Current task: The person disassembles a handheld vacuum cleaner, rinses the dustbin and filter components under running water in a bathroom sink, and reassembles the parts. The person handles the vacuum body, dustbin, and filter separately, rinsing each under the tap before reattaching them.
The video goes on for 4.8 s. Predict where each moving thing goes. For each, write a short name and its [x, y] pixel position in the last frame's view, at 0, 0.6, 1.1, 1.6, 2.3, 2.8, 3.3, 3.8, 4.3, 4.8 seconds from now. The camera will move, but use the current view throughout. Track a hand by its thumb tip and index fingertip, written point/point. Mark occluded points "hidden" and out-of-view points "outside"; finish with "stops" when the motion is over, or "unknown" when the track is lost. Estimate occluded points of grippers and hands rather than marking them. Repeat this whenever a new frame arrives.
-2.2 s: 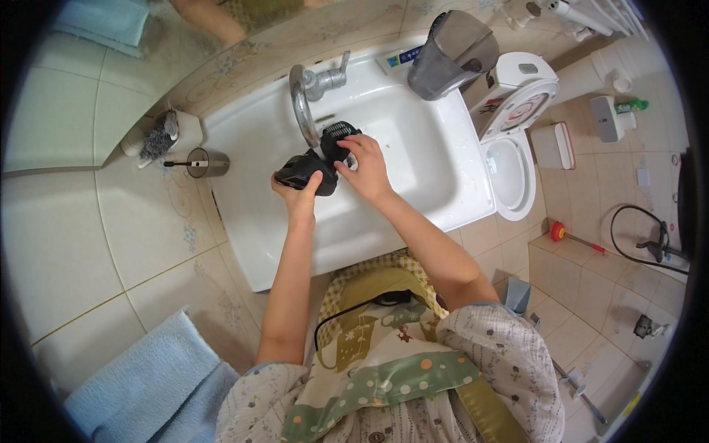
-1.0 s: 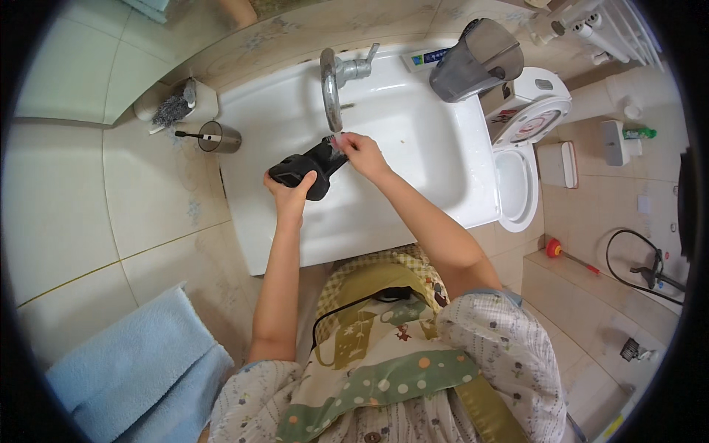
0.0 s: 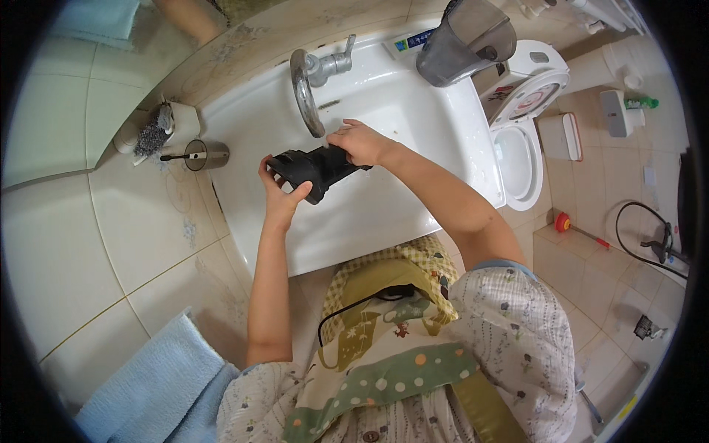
black vacuum filter assembly: [316, 169] [318, 174] [318, 170] [316, 165] [323, 196] [311, 194] [307, 199] [301, 206] [324, 198] [271, 227]
left hand: [311, 186]/[271, 158] [308, 186]/[275, 155] [299, 177]/[280, 157] [315, 174]/[274, 159] [330, 229]/[278, 185] [321, 233]/[269, 194] [317, 233]/[257, 204] [318, 244]/[257, 222] [334, 243]/[341, 240] [305, 255]/[299, 253]
right hand: [345, 161]/[333, 147] [342, 166]/[328, 154] [326, 148]/[319, 144] [315, 151]/[323, 156] [336, 162]/[341, 154] [340, 175]/[328, 163] [353, 170]/[343, 161] [335, 172]/[336, 166] [331, 166]/[337, 163] [343, 141]/[344, 134]

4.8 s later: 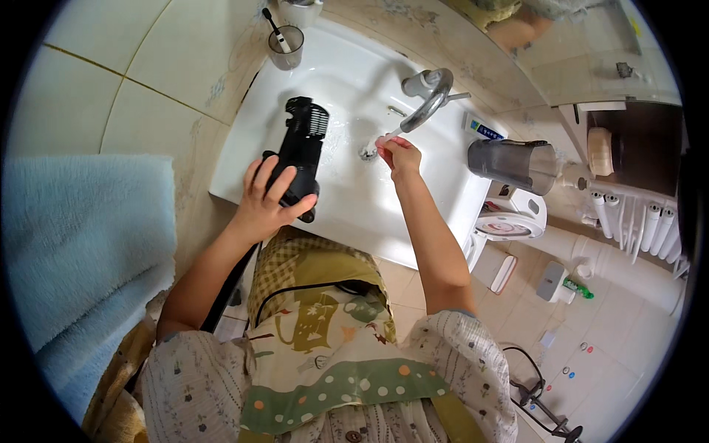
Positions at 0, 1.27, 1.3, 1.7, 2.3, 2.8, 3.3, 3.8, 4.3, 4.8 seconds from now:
black vacuum filter assembly: [299, 155] [359, 167] [360, 168] [355, 158] [332, 146] [346, 146] [329, 142] [323, 155] [326, 160] [337, 162]
left hand: [298, 201]/[313, 196] [354, 198]/[357, 134] [356, 198]/[360, 134] [356, 194]/[361, 130] [325, 185]/[314, 124] [338, 184]/[324, 123] [330, 150]/[286, 117] [311, 152]/[279, 146] [307, 152]/[299, 160] [334, 185]/[298, 134]
right hand: [382, 143]/[387, 139] [397, 161]/[388, 152] [397, 162]/[389, 153] [380, 164]/[382, 154] [374, 148]/[375, 147] [365, 163]/[365, 144] [371, 166]/[374, 146] [368, 149]/[367, 141] [368, 138]/[366, 136] [378, 146]/[370, 148]

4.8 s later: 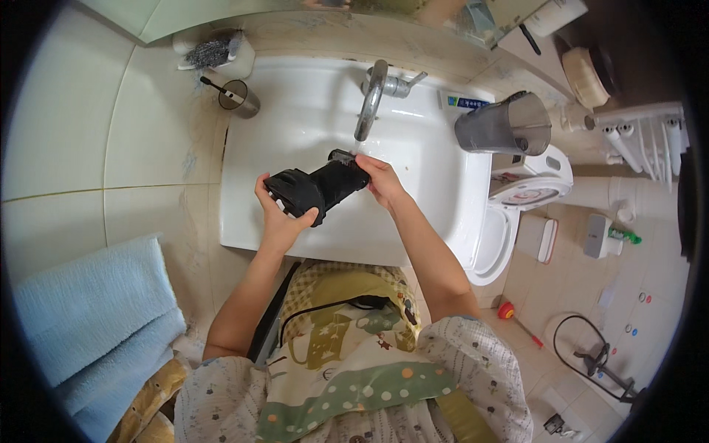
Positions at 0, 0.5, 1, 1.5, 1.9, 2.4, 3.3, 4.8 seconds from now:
black vacuum filter assembly: [318, 187] [339, 199] [346, 195] [326, 184] [306, 186] [311, 183] [309, 190] [312, 194]
left hand: [314, 212]/[270, 174] [327, 245]/[349, 223] [334, 232]/[360, 232] [321, 224]/[286, 173] [274, 194]/[272, 192] [275, 187]/[286, 193] [296, 203]/[276, 211] [296, 200]/[276, 206]

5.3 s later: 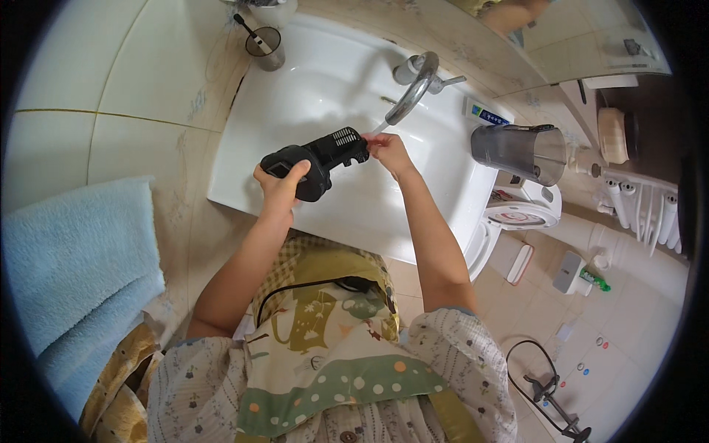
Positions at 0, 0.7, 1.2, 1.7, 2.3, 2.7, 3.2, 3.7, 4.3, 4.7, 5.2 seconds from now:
black vacuum filter assembly: [314, 162] [328, 153] [329, 158] [328, 150] [320, 143] [323, 154] [261, 154] [274, 160] [268, 168] [264, 166] [305, 157]
left hand: [308, 162]/[274, 164] [324, 192]/[284, 132] [322, 188]/[313, 125] [322, 180]/[303, 119] [318, 168]/[283, 122] [305, 155]/[296, 157] [249, 175]/[227, 165] [268, 180]/[238, 168] [262, 194]/[229, 179] [260, 194]/[228, 177] [295, 175]/[268, 160]
right hand: [368, 147]/[363, 140] [366, 147]/[369, 138] [362, 147]/[369, 141] [359, 140]/[361, 139] [360, 136]/[358, 139] [378, 141]/[366, 131] [369, 111]/[359, 111] [430, 171]/[421, 164] [371, 115]/[370, 119] [352, 172]/[344, 175] [371, 131]/[360, 128]

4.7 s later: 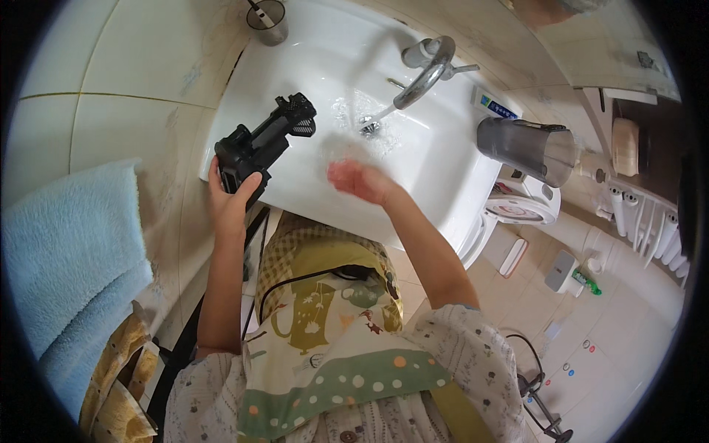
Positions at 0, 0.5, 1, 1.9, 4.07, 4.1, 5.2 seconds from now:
black vacuum filter assembly: [261, 145] [306, 137] [335, 139] [321, 125] [346, 131] [349, 130] [360, 135]
left hand: [257, 174]/[223, 155] [295, 156]/[266, 139] [318, 140]/[292, 130] [313, 146]/[276, 101] [336, 164]/[320, 95] [337, 163]/[323, 95] [352, 160]/[303, 116]
right hand: [354, 155]/[345, 157] [377, 114]/[365, 110] [387, 127]/[377, 122] [374, 134]/[373, 130] [385, 130]/[384, 120] [387, 129]/[388, 117] [377, 143]/[370, 136]

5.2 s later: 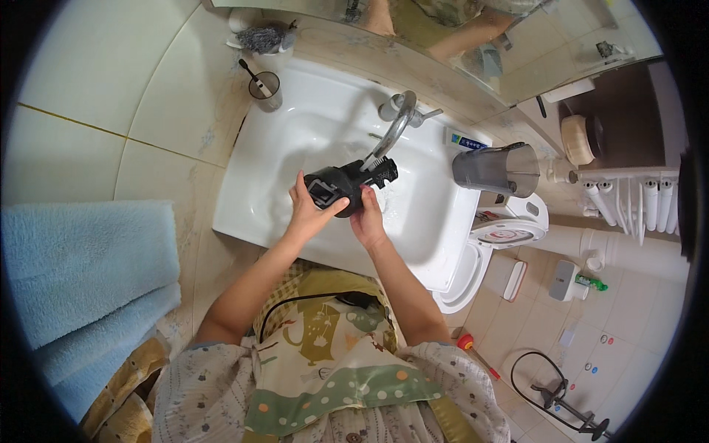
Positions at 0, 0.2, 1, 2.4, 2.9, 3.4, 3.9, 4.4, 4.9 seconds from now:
black vacuum filter assembly: [349, 184] [351, 186] [368, 185] [331, 193] [251, 179] [232, 201] stops
translucent gray dustbin: [496, 169] [496, 169] [496, 169] [496, 169] [496, 169] [496, 169] [496, 169] [491, 181] [374, 166]
left hand: [345, 205]/[300, 172] [352, 207]/[309, 174] [361, 218]/[341, 164] [326, 210]/[296, 173] [262, 220]/[214, 195] [244, 237]/[198, 229] [243, 237]/[206, 228] [270, 232]/[262, 213] [310, 251]/[312, 241]
right hand: [364, 190]/[358, 184] [362, 202]/[358, 196] [373, 194]/[365, 188] [353, 193]/[368, 180] [399, 211]/[402, 206] [396, 211]/[395, 206] [464, 186]/[506, 202] [469, 194]/[520, 194] [369, 193]/[405, 161]

